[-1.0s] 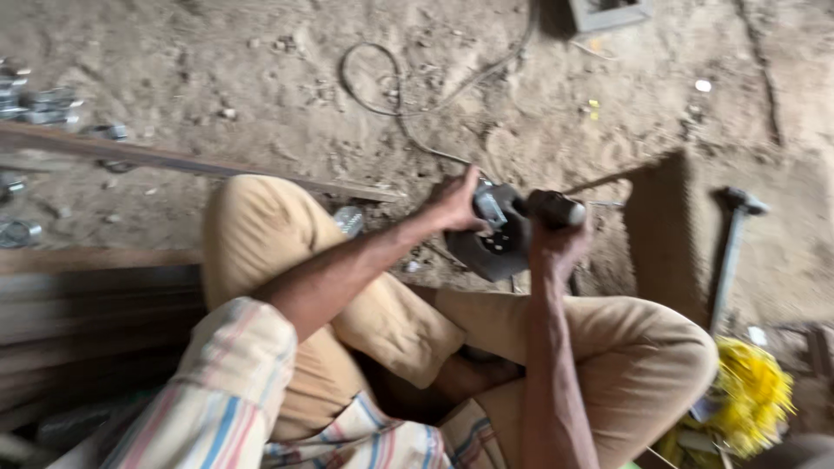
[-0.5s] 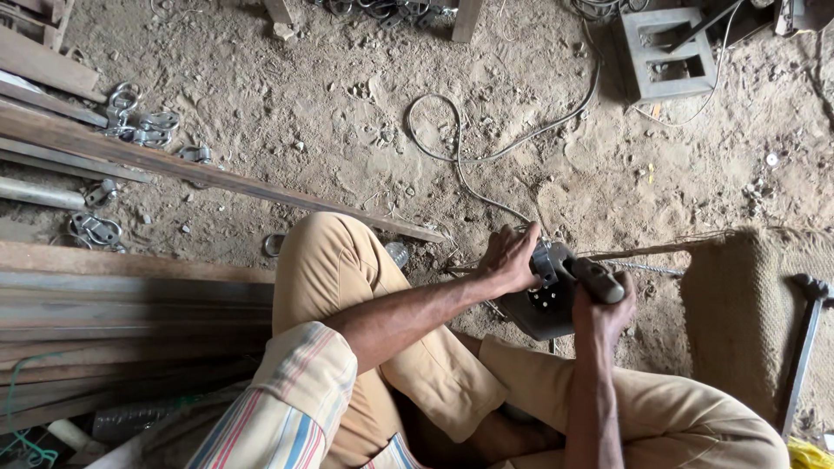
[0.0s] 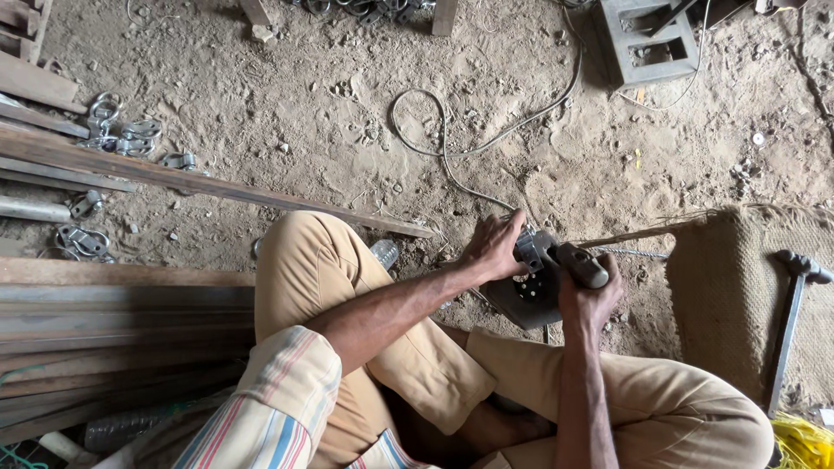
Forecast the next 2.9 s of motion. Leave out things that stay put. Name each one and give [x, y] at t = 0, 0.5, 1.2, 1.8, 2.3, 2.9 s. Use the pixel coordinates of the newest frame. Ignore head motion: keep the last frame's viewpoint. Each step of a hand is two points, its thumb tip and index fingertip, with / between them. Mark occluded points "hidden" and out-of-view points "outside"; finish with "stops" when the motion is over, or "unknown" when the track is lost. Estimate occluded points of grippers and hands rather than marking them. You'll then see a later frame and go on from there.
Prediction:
metal ball-peen hammer: [581, 264] [586, 274] [596, 272] [528, 247] [545, 247] [546, 249]
flat metal strip with holes: [528, 250] [528, 251] [503, 217] [478, 230] [500, 252] [494, 255]
left hand: [525, 261]/[521, 223] [527, 266]/[519, 228] [495, 193]/[503, 211] [478, 227]/[479, 230] [489, 232]/[476, 230] [485, 236]/[472, 232]
right hand: [562, 268]/[592, 262] [568, 269]/[592, 262] [600, 265]/[620, 251] [538, 264]/[561, 271] [549, 264]/[559, 277] [550, 266]/[556, 275]

